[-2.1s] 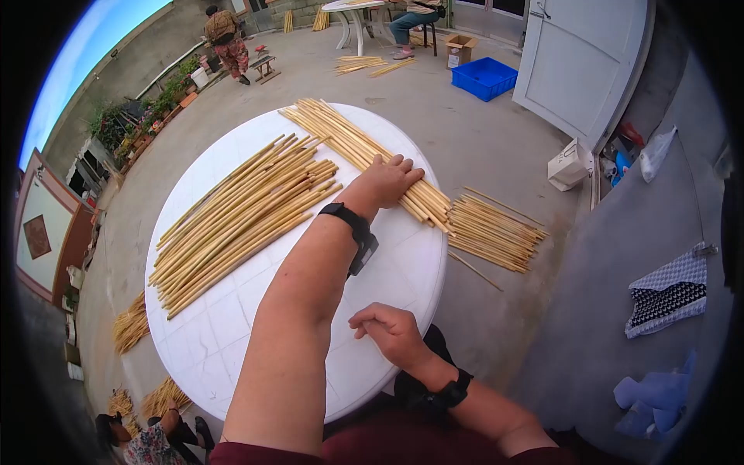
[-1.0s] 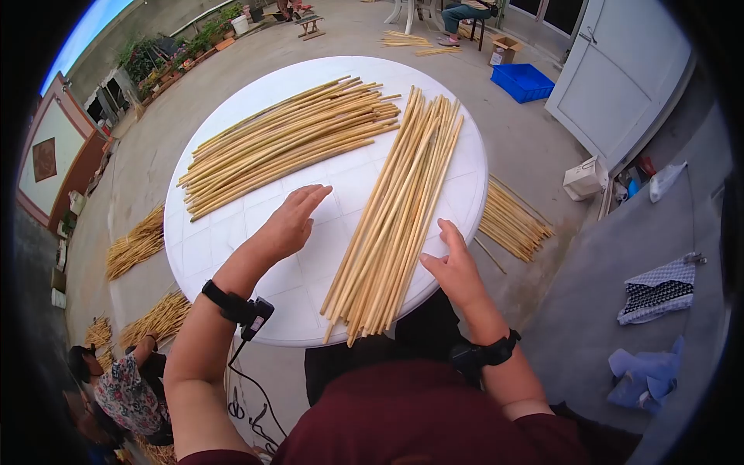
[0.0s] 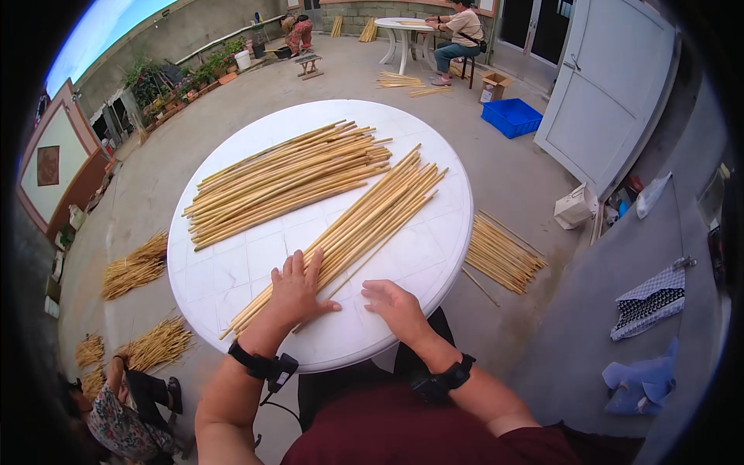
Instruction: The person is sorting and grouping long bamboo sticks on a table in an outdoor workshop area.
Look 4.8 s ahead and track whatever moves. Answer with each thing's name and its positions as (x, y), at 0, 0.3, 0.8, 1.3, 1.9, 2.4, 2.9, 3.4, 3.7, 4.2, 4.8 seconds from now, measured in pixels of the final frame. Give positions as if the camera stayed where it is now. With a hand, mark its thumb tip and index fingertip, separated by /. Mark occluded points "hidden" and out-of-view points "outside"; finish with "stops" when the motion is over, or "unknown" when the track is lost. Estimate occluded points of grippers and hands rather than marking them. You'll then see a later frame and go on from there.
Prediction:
bundle of bamboo sticks: (349, 236) (326, 236) (301, 248) (310, 259) (269, 273) (254, 278) (259, 272) (281, 268) (297, 268) (304, 265) (309, 269)
left hand: (336, 306)/(317, 251) (286, 284)/(295, 247) (280, 273)/(267, 241) (311, 281)/(292, 246) (285, 333)/(261, 295) (282, 325)/(262, 295) (195, 285)/(177, 273) (259, 305)/(238, 270) (292, 331)/(273, 296) (274, 308)/(252, 278) (291, 324)/(263, 296)
right hand: (371, 303)/(364, 286) (380, 301)/(369, 292) (372, 298)/(362, 293) (385, 275)/(375, 274) (386, 277)/(376, 276) (395, 269)/(386, 269) (392, 270)/(384, 270) (378, 280)/(374, 271) (351, 307)/(349, 274) (374, 292)/(369, 259) (358, 296)/(354, 256)

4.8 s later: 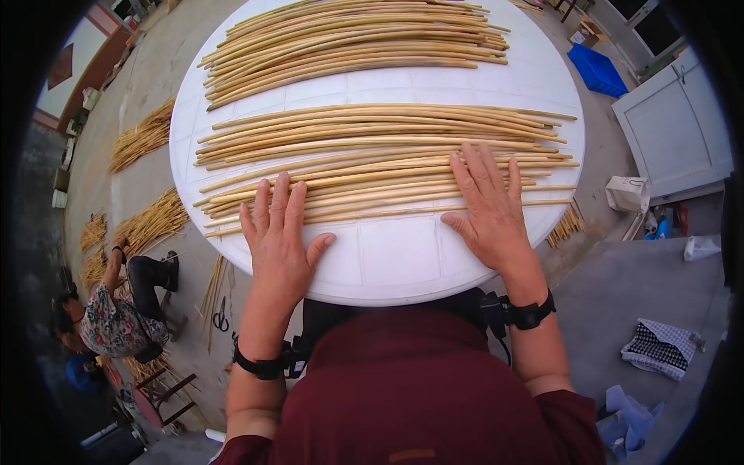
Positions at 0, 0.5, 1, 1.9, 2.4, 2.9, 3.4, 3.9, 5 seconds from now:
bundle of bamboo sticks: (381, 159) (375, 164) (382, 166) (362, 166) (346, 166) (350, 158) (364, 160) (378, 160) (398, 161)
single bamboo stick: hidden hidden hidden hidden hidden (382, 116) (382, 116) (382, 116) (414, 137)
left hand: (333, 234)/(299, 186) (315, 236)/(302, 198) (347, 236)/(308, 174) (343, 237)/(302, 178) (380, 226)/(339, 167) (339, 210)/(299, 156) (324, 218)/(300, 169) (320, 216)/(304, 173) (314, 213)/(314, 184)
right hand: (442, 216)/(454, 159) (450, 225)/(466, 173) (447, 218)/(469, 163) (442, 201)/(464, 151) (445, 200)/(461, 147) (437, 198)/(458, 146) (449, 185)/(470, 146) (457, 184)/(474, 153) (526, 168)/(529, 161)

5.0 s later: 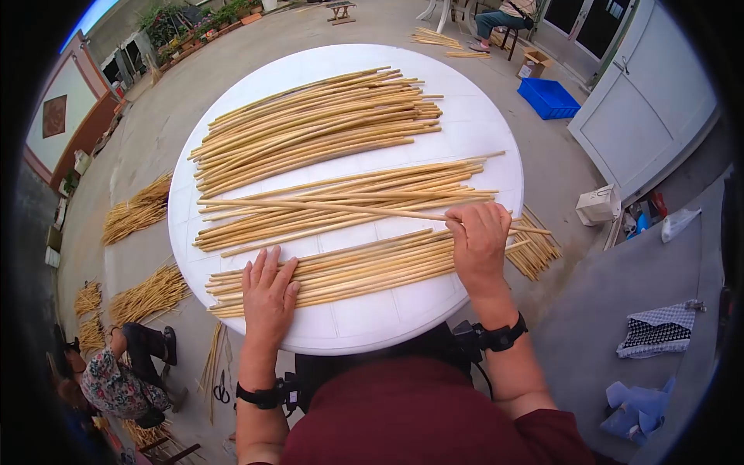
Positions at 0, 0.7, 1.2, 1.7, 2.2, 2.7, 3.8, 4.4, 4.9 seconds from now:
bundle of bamboo sticks: (355, 236) (340, 241) (329, 244) (328, 248) (329, 249) (339, 238) (341, 238) stops
single bamboo stick: (374, 210) (322, 140) hidden hidden hidden hidden hidden hidden hidden
right hand: (451, 222)/(451, 216) (365, 175)/(366, 139) (364, 228)/(372, 183) (373, 259)/(371, 214) (374, 253)/(382, 202) unknown

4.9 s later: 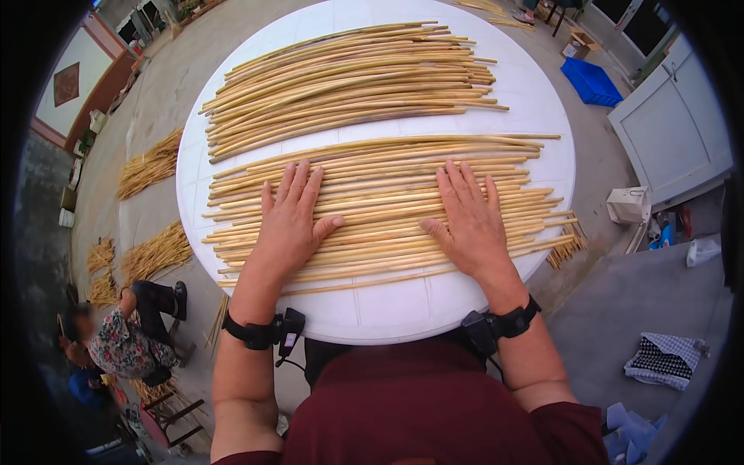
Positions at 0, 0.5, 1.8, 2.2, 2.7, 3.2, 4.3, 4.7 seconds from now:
bundle of bamboo sticks: (374, 207) (380, 206) (371, 216) (363, 220) (372, 218) (369, 218) (388, 207) (421, 202)
single bamboo stick: hidden hidden (361, 153) (351, 156) (348, 132) (346, 132) (368, 114) hidden
left hand: (336, 217)/(316, 169) (361, 201)/(334, 146) (367, 202)/(339, 155) (320, 195)/(299, 164) (275, 150)/(273, 143) (287, 159)/(292, 148) (318, 181)/(299, 154) (358, 207)/(331, 163)

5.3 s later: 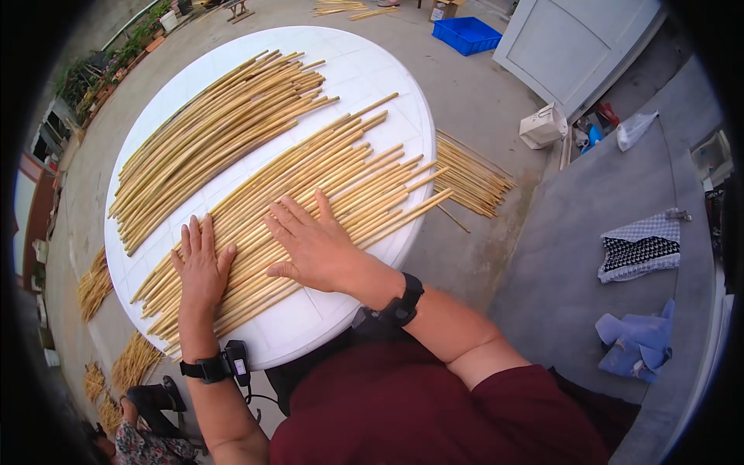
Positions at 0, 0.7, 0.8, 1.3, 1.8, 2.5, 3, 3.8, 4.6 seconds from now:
bundle of bamboo sticks: (288, 227) (273, 247) (269, 248) (267, 238) (260, 231) (257, 232) (255, 229) (239, 246) (231, 260)
left hand: (228, 246)/(206, 218) (286, 341)/(246, 294) (270, 333)/(236, 289) (262, 317)/(218, 282) (272, 304)/(226, 268) (272, 292)/(227, 257) (268, 284)/(225, 249) (263, 295)/(223, 259) (246, 340)/(217, 311)
right hand: (264, 270)/(266, 214) (453, 169)/(430, 158) (429, 182)/(421, 159) (438, 150)/(422, 131) (407, 158)/(396, 131) (378, 121)/(385, 102) (367, 125)/(373, 105) (391, 162)/(380, 134) (307, 308)/(297, 252)

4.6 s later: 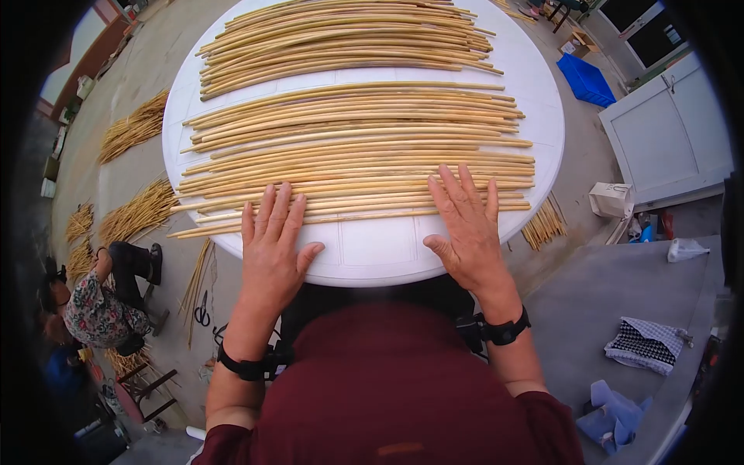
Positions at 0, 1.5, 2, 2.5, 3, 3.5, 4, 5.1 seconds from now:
bundle of bamboo sticks: (358, 151) (352, 152) (351, 148) (353, 147) (354, 145) (358, 144) (364, 143) (379, 139)
left hand: (316, 243)/(300, 197) (304, 227)/(304, 188) (300, 218)/(311, 195) (303, 221)/(304, 193) (304, 214)/(302, 187) (307, 211)/(298, 175) (326, 213)/(299, 166) (358, 206)/(330, 146)
right hand: (420, 239)/(435, 181) (417, 213)/(428, 164) (423, 211)/(418, 183) (424, 210)/(424, 185) (416, 210)/(427, 172) (416, 207)/(431, 165) (414, 203)/(436, 156) (423, 190)/(444, 150)

